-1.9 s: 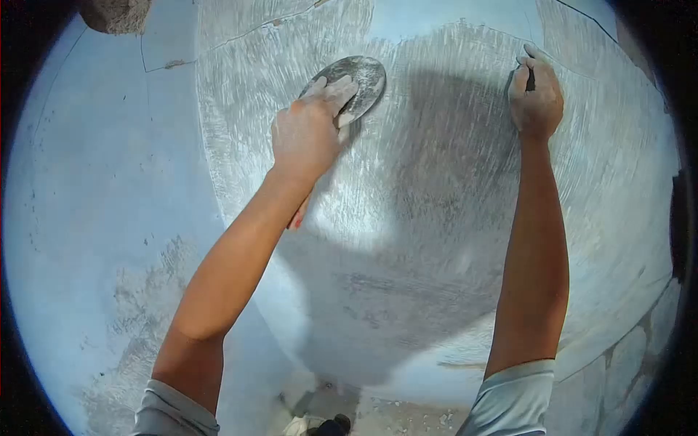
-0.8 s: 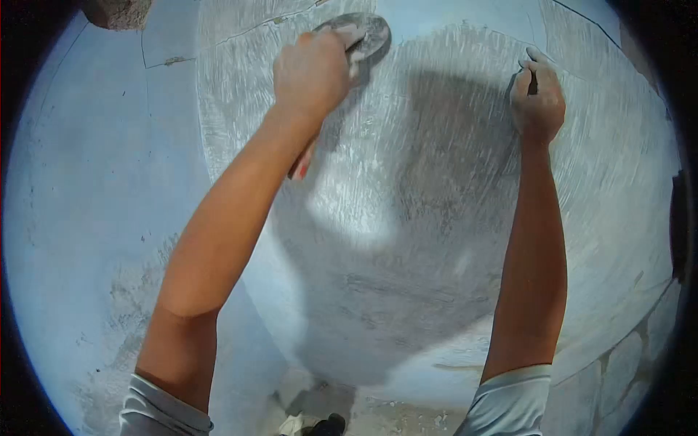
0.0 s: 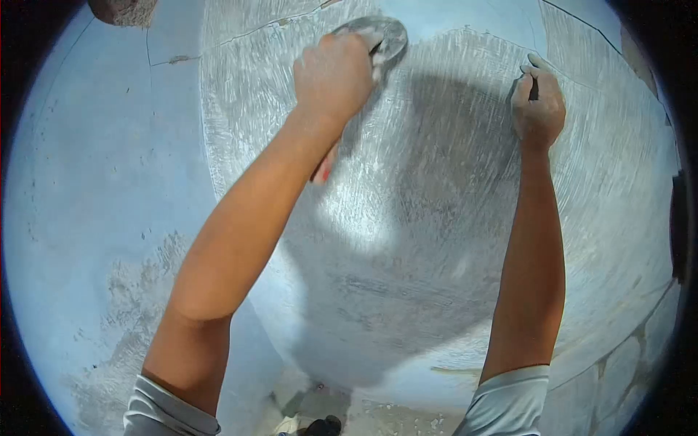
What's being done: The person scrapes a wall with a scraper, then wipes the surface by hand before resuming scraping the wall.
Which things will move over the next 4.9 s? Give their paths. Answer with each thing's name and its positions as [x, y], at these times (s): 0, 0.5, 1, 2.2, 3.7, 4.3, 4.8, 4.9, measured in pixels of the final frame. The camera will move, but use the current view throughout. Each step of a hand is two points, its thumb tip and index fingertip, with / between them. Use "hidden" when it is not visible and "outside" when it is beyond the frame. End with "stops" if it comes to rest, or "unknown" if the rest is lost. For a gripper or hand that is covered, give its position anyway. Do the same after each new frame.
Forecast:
oval-bladed trowel scraper with wooden handle: [375, 46] [374, 51] [371, 48] [371, 31] [384, 5] [377, 40] [373, 45] [379, 13]
left hand: [371, 64]/[368, 49] [361, 73]/[364, 57] [365, 61]/[370, 44] [363, 47]/[362, 32] [371, 29]/[370, 12] [371, 59]/[375, 36] [363, 65]/[365, 41] [369, 33]/[364, 19]

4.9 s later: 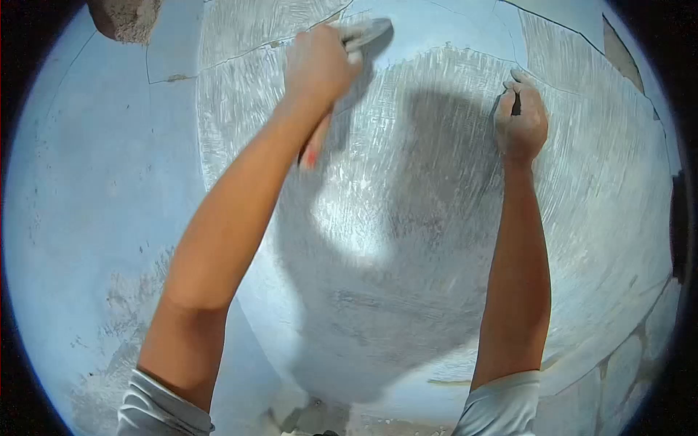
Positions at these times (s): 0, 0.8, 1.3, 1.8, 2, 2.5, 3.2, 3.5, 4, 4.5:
oval-bladed trowel scraper with wooden handle: [362, 35] [367, 58] [369, 33] [377, 23] [352, 124] [324, 227] [435, 160] [415, 136] [361, 109] [351, 76]
left hand: [353, 55]/[348, 41] [357, 80]/[364, 58] [355, 53]/[363, 31] [360, 41]/[365, 18] [341, 151]/[351, 123] [317, 257]/[321, 221] [439, 240]/[453, 144] [295, 88]/[294, 54] [283, 84]/[276, 51] [242, 102]/[233, 75]
right hand: [512, 91]/[510, 82] [511, 90]/[508, 81] [510, 93]/[509, 84] [512, 91]/[510, 83] [511, 90]/[509, 85] [508, 119]/[512, 104] [401, 214]/[469, 175] [426, 189]/[427, 129] [336, 129]/[389, 101] [327, 90]/[393, 82]

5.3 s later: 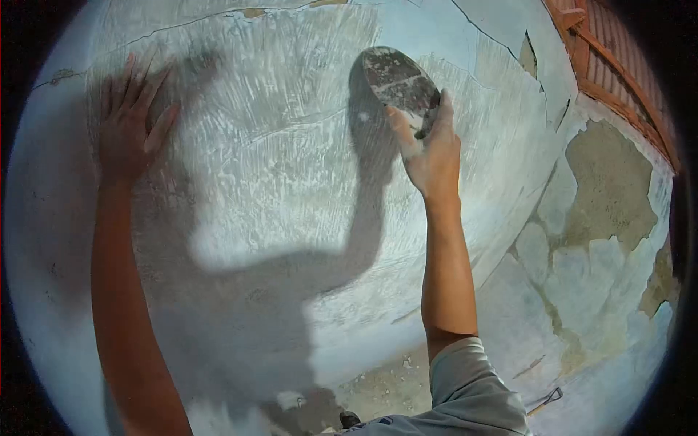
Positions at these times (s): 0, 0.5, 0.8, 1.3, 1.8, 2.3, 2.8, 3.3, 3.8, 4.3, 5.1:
oval-bladed trowel scraper with wooden handle: [404, 92] [407, 103] [417, 67] [417, 72] [404, 112] [397, 109] [399, 93] [406, 48] [400, 66] [394, 85] [406, 24]
left hand: [171, 105]/[164, 65] [170, 105]/[165, 65] [168, 101]/[163, 61] [169, 105]/[163, 66] [181, 101]/[165, 62] [191, 99]/[170, 59] stops
right hand: [389, 113]/[447, 98] [382, 125]/[452, 102] [394, 88]/[461, 76] [389, 96]/[459, 82] [383, 132]/[428, 126] [382, 127]/[423, 119] [385, 102]/[432, 91] [391, 62]/[415, 70] [383, 86]/[421, 75] [382, 104]/[420, 89] [402, 39]/[424, 47]

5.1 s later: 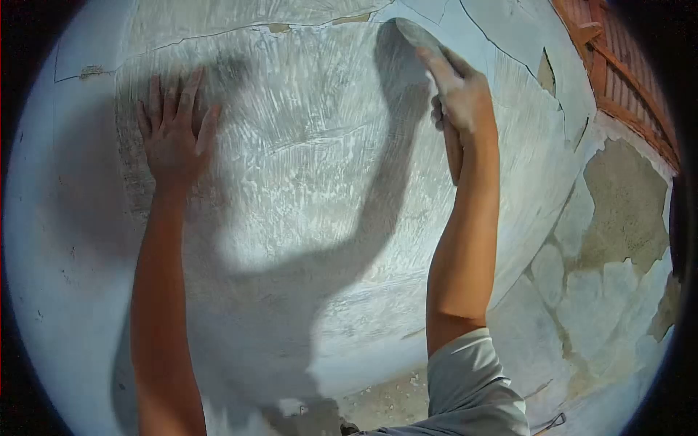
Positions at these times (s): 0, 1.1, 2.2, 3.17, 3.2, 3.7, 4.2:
oval-bladed trowel scraper with wooden handle: [423, 44] [426, 109] [430, 51] [421, 82] [422, 82] [423, 42] [421, 63]
right hand: [419, 59]/[441, 66] [407, 125]/[446, 105] [436, 74]/[428, 36] [440, 99]/[422, 68] [438, 104]/[421, 73] [439, 66]/[430, 42] [435, 88]/[419, 60]

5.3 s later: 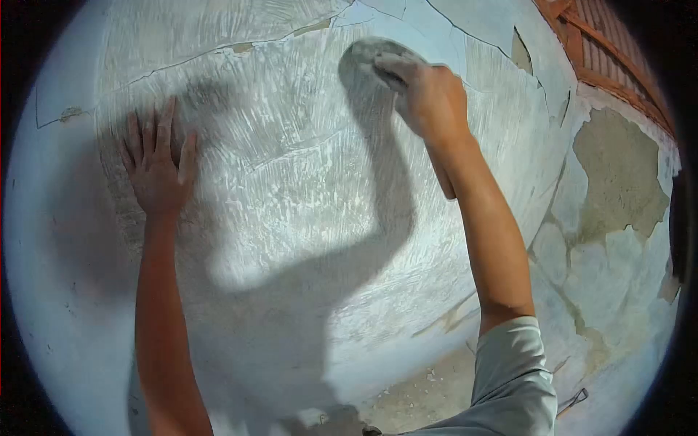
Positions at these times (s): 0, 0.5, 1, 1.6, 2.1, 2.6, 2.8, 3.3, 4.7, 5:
oval-bladed trowel scraper with wooden handle: [390, 68] [395, 62] [391, 44] [380, 126] [384, 119] [403, 101] [388, 136] [384, 123] [397, 60] [401, 96]
right hand: [403, 80]/[392, 64] [413, 81]/[395, 59] [408, 65]/[403, 53] [385, 133]/[372, 117] [395, 132]/[380, 113] [415, 125]/[400, 90] [407, 164]/[392, 129] [401, 144]/[390, 112] [413, 80]/[394, 59] [409, 109]/[392, 92]

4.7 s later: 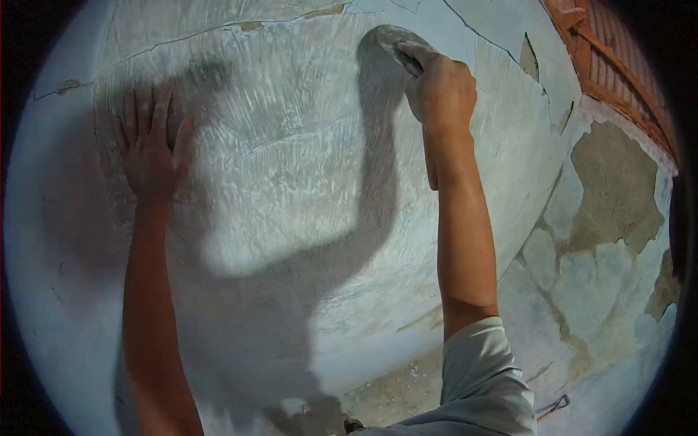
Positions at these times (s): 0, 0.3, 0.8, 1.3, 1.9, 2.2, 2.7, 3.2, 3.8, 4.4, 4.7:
oval-bladed trowel scraper with wooden handle: [408, 52] [409, 89] [413, 54] [415, 45] [414, 73] [409, 67] [407, 65] [407, 35] [412, 57] [401, 82] [395, 110]
right hand: [422, 73]/[406, 51] [417, 103]/[400, 83] [412, 65]/[407, 57] [420, 61]/[409, 49] [418, 80]/[404, 61] [414, 76]/[402, 54] [419, 76]/[401, 57] [421, 51]/[407, 36] [427, 66]/[410, 43] [404, 98]/[399, 74] [405, 119]/[392, 95]

